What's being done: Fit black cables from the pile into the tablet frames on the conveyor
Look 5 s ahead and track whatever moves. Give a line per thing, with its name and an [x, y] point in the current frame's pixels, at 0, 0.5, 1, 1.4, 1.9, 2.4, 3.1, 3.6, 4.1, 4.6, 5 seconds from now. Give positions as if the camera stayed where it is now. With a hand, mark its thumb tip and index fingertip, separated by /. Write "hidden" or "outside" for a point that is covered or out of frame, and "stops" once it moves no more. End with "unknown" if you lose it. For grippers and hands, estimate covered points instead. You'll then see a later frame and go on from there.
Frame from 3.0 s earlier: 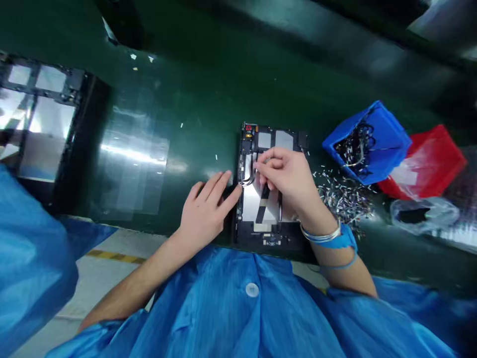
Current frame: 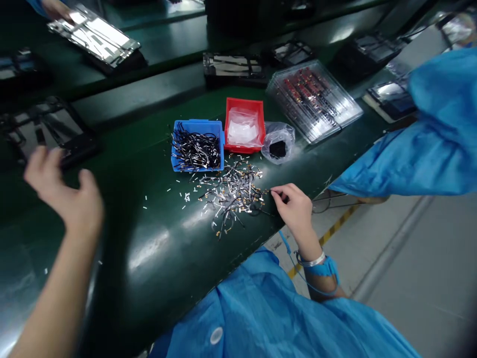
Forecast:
small black adhesive piece: hidden [279, 155] [273, 154] [273, 185] [279, 188] [268, 189] [266, 189] [266, 191] [266, 188] hidden hidden
right hand: [275, 191]/[269, 192] [282, 157]/[278, 156] [273, 156]/[271, 157] [276, 182]/[275, 185] [281, 188]/[279, 189] [272, 189]/[270, 193] [270, 191]/[265, 192] [270, 200]/[262, 192] [268, 190]/[265, 189] [267, 192]/[265, 194] [272, 183]/[271, 181]

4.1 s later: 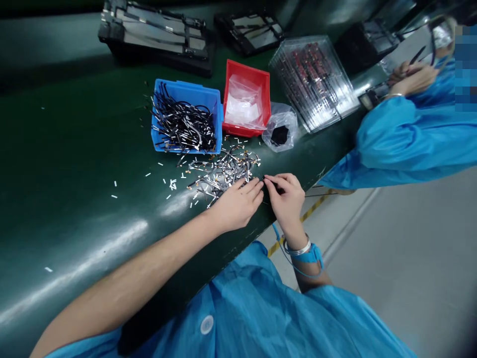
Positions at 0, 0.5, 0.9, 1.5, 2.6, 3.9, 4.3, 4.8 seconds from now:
thin black cable: [263, 180] [262, 184] [267, 174] [273, 169] [288, 184] [137, 188] [150, 182] [141, 187]
left hand: [254, 207]/[263, 192] [253, 204]/[260, 190] [252, 195]/[263, 179] [249, 186]/[246, 161] [251, 176]/[270, 156] [141, 190]/[161, 189] [141, 186]/[161, 163] [149, 194]/[145, 144]
right hand: [268, 179]/[264, 179] [266, 181]/[264, 184] [274, 172]/[273, 170] [281, 170]/[275, 168] [295, 178]/[296, 176] [139, 181]/[128, 183] [166, 137]/[155, 141] [135, 190]/[137, 195]

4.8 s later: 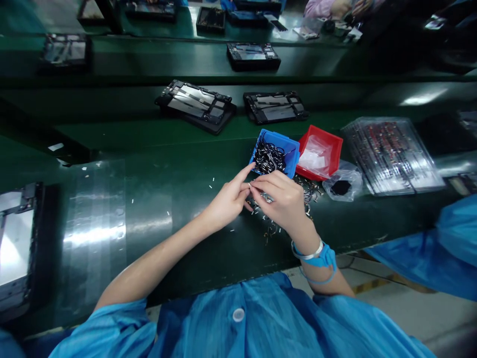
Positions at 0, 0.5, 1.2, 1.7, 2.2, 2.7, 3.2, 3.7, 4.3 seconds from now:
black tablet frame with silver panels: [195, 103] [195, 103] [195, 103] [195, 103] [179, 107] [171, 109] hidden hidden [247, 99]
black tablet frame with silver panels: [274, 105] [274, 105] [274, 105] [274, 105] [274, 105] [274, 105] [274, 105] [274, 105] [299, 79]
thin black cable: [249, 186] [231, 156] [250, 179] [251, 189] [270, 174] [264, 172] [265, 180] [275, 189] [271, 189]
left hand: [250, 192]/[256, 163] [239, 166]/[224, 142] [254, 185]/[244, 153] [256, 194]/[257, 168] unknown
right hand: [253, 187]/[247, 190] [275, 176]/[275, 178] [271, 178]/[268, 167] [259, 184]/[253, 186] [275, 176]/[269, 174] [272, 172]/[266, 172] [275, 178]/[268, 178] [284, 183]/[277, 182] [279, 182]/[273, 184]

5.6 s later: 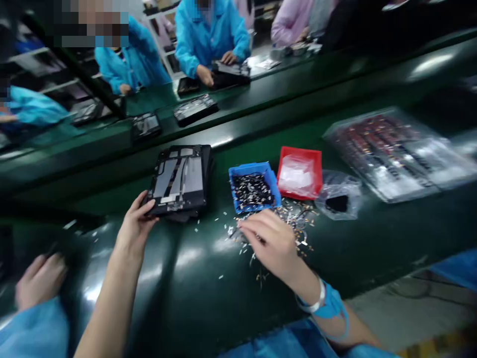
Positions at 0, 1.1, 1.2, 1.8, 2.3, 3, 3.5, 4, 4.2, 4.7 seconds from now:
black tablet frame with silver panels: [177, 179] [173, 283] [175, 280] [178, 274] [178, 274] [170, 281] [153, 266] [152, 173] [148, 167] [96, 205]
black tablet frame with silver panels: [183, 192] hidden hidden hidden hidden hidden [168, 271] [194, 267] stops
thin black cable: [238, 232] [158, 281] [158, 280] [159, 283] [162, 280] [161, 282] [161, 282] [161, 282] hidden hidden
thin black cable: hidden hidden hidden hidden hidden hidden hidden [263, 240] [268, 216] [261, 205]
left hand: [155, 201]/[151, 190] [167, 328]/[161, 300] [167, 326]/[162, 299] [170, 324]/[166, 293] [173, 322]/[172, 287] [173, 329]/[152, 296] [145, 310]/[128, 276] [146, 183]/[136, 178] [140, 180]/[129, 173] [203, 218]/[207, 209]
right hand: [242, 225]/[237, 227] [161, 278]/[159, 270] [162, 279]/[159, 271] [168, 278]/[159, 276] [177, 281]/[165, 280] [208, 263]/[208, 244] [195, 285]/[198, 250] [265, 238]/[259, 237] [269, 216]/[264, 215] [258, 201]/[258, 206]

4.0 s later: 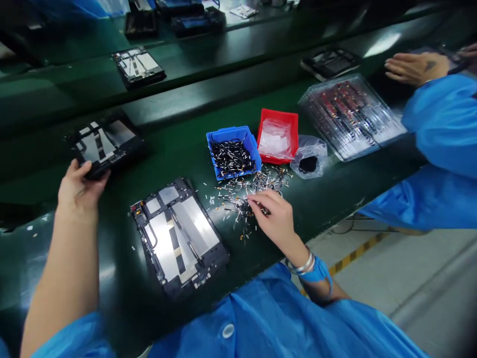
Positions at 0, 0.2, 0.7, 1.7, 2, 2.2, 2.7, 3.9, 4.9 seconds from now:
black tablet frame with silver panels: [104, 142] [97, 134] outside outside outside outside outside outside hidden
thin black cable: [248, 202] [252, 180] [249, 167] [221, 209] [220, 209] [226, 210] [220, 210] [169, 235] [159, 238]
left hand: [99, 157]/[81, 150] [89, 152]/[68, 143] [183, 185]/[187, 176] [222, 215]/[224, 219] [220, 216]/[227, 211] [221, 216]/[225, 215] [216, 213]/[222, 213] [137, 290]/[140, 268] [144, 282]/[151, 259]
right hand: [251, 200]/[244, 200] [253, 179]/[248, 179] [242, 164]/[243, 169] [217, 205]/[212, 209] [219, 209]/[213, 210] [229, 198]/[221, 200] [217, 210]/[211, 213] [145, 247]/[144, 239] [156, 225]/[150, 223]

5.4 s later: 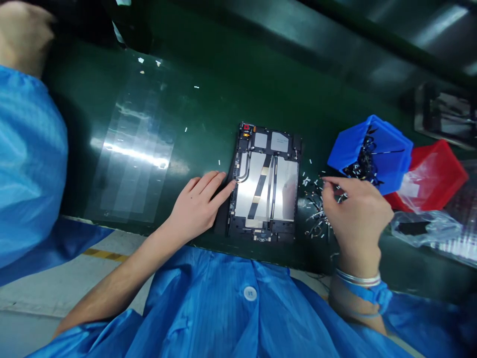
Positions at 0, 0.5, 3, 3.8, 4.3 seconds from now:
black tablet frame with silver panels: [265, 183] [265, 183] hidden [426, 45] hidden
thin black cable: [247, 171] [247, 172] outside hidden hidden
right hand: [329, 182]/[319, 183] [282, 180]/[277, 167] [414, 221]/[409, 218] [389, 243]/[383, 235] [395, 246]/[387, 239]

